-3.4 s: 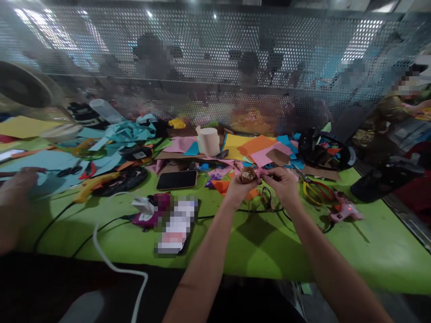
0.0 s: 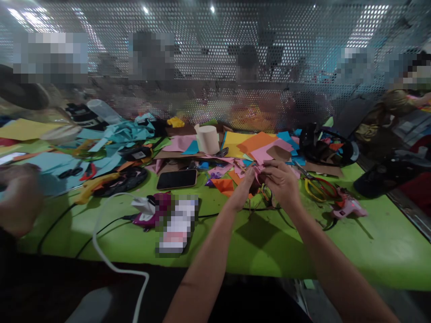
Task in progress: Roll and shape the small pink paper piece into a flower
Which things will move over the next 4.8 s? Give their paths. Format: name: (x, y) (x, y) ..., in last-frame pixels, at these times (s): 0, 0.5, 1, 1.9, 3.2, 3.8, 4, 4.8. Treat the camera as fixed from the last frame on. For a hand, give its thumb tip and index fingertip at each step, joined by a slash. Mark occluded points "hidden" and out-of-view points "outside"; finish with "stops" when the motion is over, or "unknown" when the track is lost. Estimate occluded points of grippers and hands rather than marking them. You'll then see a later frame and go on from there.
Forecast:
right hand: (263, 176)/(258, 174) (262, 177)/(256, 177) (262, 178)/(259, 178) (263, 177)/(261, 178) (263, 178)/(264, 179) (262, 179)/(261, 179) (262, 180)/(261, 179) (261, 183)/(261, 183)

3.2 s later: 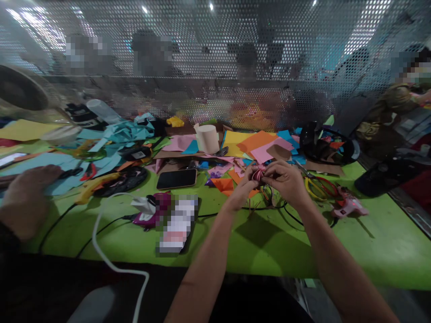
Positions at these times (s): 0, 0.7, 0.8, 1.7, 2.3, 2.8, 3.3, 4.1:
left hand: (259, 184)/(261, 173) (257, 179)/(260, 172) (257, 178)/(260, 172) (257, 175)/(261, 173) stops

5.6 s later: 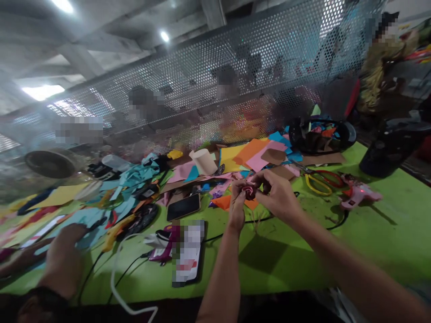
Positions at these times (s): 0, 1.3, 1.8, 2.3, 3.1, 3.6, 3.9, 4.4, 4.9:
right hand: (255, 191)/(253, 184) (257, 187)/(253, 186) (256, 187)/(257, 181) (257, 188)/(255, 192) stops

